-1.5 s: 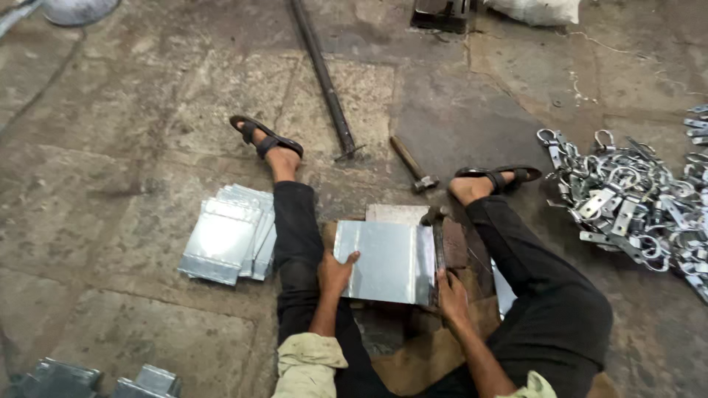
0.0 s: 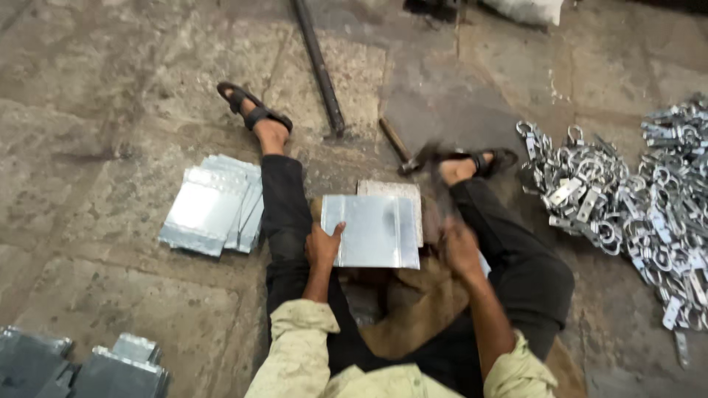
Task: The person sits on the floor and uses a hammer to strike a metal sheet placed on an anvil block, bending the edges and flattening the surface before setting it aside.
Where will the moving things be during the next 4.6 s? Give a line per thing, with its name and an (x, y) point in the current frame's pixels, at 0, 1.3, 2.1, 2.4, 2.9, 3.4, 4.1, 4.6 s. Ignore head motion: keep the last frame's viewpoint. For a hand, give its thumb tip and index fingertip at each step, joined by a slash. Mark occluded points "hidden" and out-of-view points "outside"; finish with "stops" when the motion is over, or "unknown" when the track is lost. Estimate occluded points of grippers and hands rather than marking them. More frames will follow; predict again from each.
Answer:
ball-peen hammer with dark handle: (440, 190) (486, 167) (550, 256) (436, 218) (418, 221) (417, 230) (421, 218) (415, 234)
creased shiny metal sheet: (371, 231) (363, 224) (363, 226) (364, 228) (366, 221) (362, 222) (363, 219) (365, 214)
left hand: (345, 224)/(323, 229) (346, 227)/(317, 232) (343, 227)/(317, 231) (344, 227)/(315, 223) (344, 221)/(322, 228) (341, 223)/(316, 231) (340, 216)/(306, 207) (342, 211)/(318, 218)
right hand: (451, 213)/(446, 227) (480, 223)/(470, 244) (489, 266)/(469, 258) (448, 246)/(443, 261) (430, 254)/(428, 262) (424, 265)/(426, 269) (440, 252)/(440, 259) (429, 265)/(431, 269)

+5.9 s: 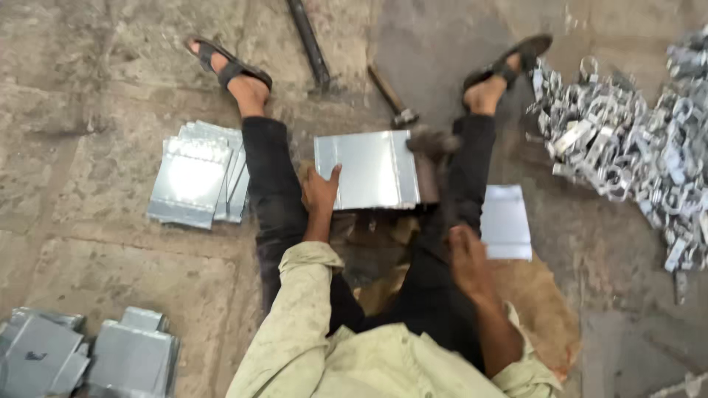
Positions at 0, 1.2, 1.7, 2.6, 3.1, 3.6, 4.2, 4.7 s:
ball-peen hammer with dark handle: (441, 177) (491, 195) (457, 196) (432, 181) (411, 175) (458, 147) (422, 154) (432, 185)
creased shiny metal sheet: (366, 170) (367, 174) (364, 174) (371, 191) (369, 194) (364, 187) (362, 179) (355, 159)
left hand: (341, 167)/(316, 173) (339, 170)/(311, 164) (338, 172)/(310, 165) (343, 187)/(321, 195) (341, 190)/(319, 197) (333, 185)/(312, 194) (331, 179)/(312, 191) (327, 162)/(307, 168)
right hand: (455, 233)/(450, 238) (480, 248)/(467, 247) (465, 245)/(460, 243) (439, 230)/(436, 232) (431, 199)/(437, 199) (455, 190)/(454, 196) (438, 191)/(440, 197) (432, 215)/(434, 219)

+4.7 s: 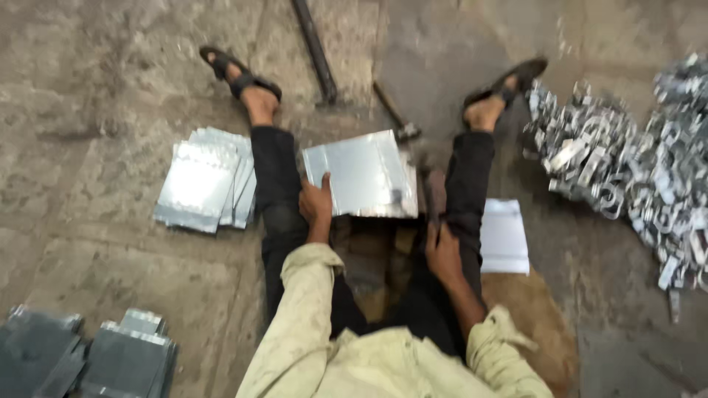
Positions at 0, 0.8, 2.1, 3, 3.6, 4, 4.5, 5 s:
ball-peen hammer with dark handle: (429, 199) (447, 177) (415, 208) (428, 206) (436, 199) stops
creased shiny metal sheet: (355, 172) (359, 180) (353, 190) (216, 191) (211, 187) stops
left hand: (329, 174)/(309, 180) (332, 181)/(306, 181) (307, 197)/(302, 197) (243, 216)/(219, 223) (362, 247)/(353, 243) (359, 255)/(347, 245) (354, 254)/(345, 241) (352, 258)/(341, 243)
right hand: (429, 227)/(431, 232) (454, 221)/(452, 231) (430, 219)/(426, 241) (437, 234)/(434, 256) (506, 237)/(513, 239) (504, 268)/(502, 267) (504, 269)/(549, 261) (508, 256)/(536, 263)

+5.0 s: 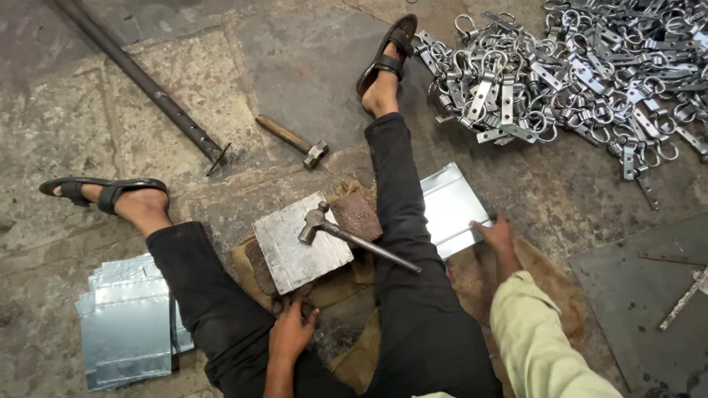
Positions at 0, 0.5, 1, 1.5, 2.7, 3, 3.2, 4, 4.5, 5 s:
ball-peen hammer with dark handle: (348, 238) (348, 238) (348, 238) (353, 218) (542, 230) (359, 244) (375, 206) (491, 203) (386, 180) (354, 237)
creased shiny metal sheet: (452, 210) (452, 192) (320, 257) (286, 261) (274, 220) (273, 219) (275, 219) (275, 227) (282, 235) (285, 244)
left hand: (317, 311)/(300, 299) (311, 286)/(303, 282) (237, 283)/(276, 262) (257, 279)/(231, 273) (252, 223)/(213, 225) (250, 223)/(213, 226) (248, 223)/(209, 223) (249, 229)/(211, 230) (257, 237)/(220, 237) (259, 243)/(223, 244)
right hand: (465, 221)/(493, 213) (465, 192)/(471, 183) (357, 275)/(350, 274) (372, 239)/(375, 225) (475, 232)/(449, 245) (414, 266)/(408, 271) (412, 259)/(410, 268) (469, 254)/(432, 244) (417, 241)/(408, 248) (384, 244)/(384, 253)

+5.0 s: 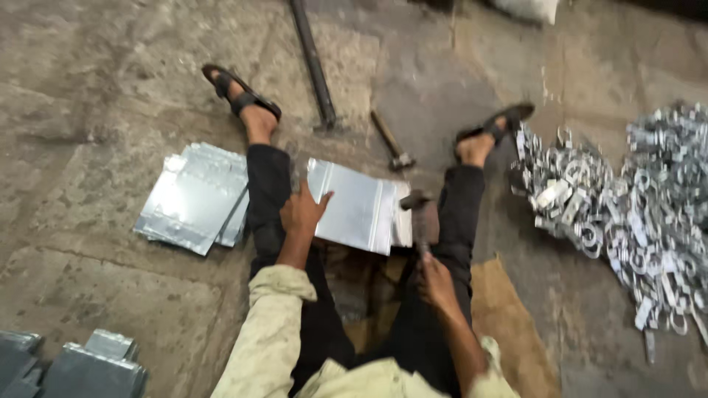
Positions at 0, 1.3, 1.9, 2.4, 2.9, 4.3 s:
ball-peen hammer with dark handle: (421, 227) (441, 209) (425, 196) (418, 209) (428, 203) (417, 182)
left hand: (333, 194)/(302, 179) (327, 209)/(301, 197) (327, 209)/(300, 204) (331, 214)/(303, 202) (330, 212)/(303, 201) (328, 211)/(295, 202)
right hand: (440, 247)/(431, 257) (440, 241)/(436, 254) (434, 226)/(428, 244) (430, 237)/(428, 250) (440, 233)/(435, 244) (427, 213)/(424, 226)

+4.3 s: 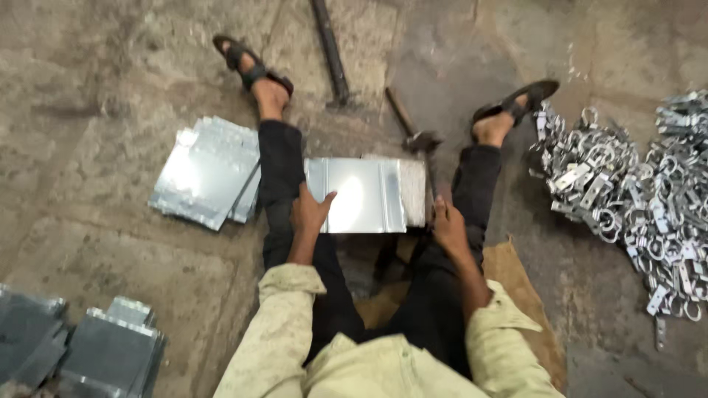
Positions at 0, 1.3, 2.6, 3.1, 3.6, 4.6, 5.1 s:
ball-peen hammer with dark handle: (428, 168) (449, 210) (498, 208) (480, 213) (462, 224) (429, 192) (420, 192)
right hand: (436, 199)/(433, 213) (437, 236)/(437, 244) (477, 252)/(464, 265) (468, 256)/(458, 267) (453, 265)/(447, 275) (431, 225)/(427, 236) (431, 221)/(430, 226)

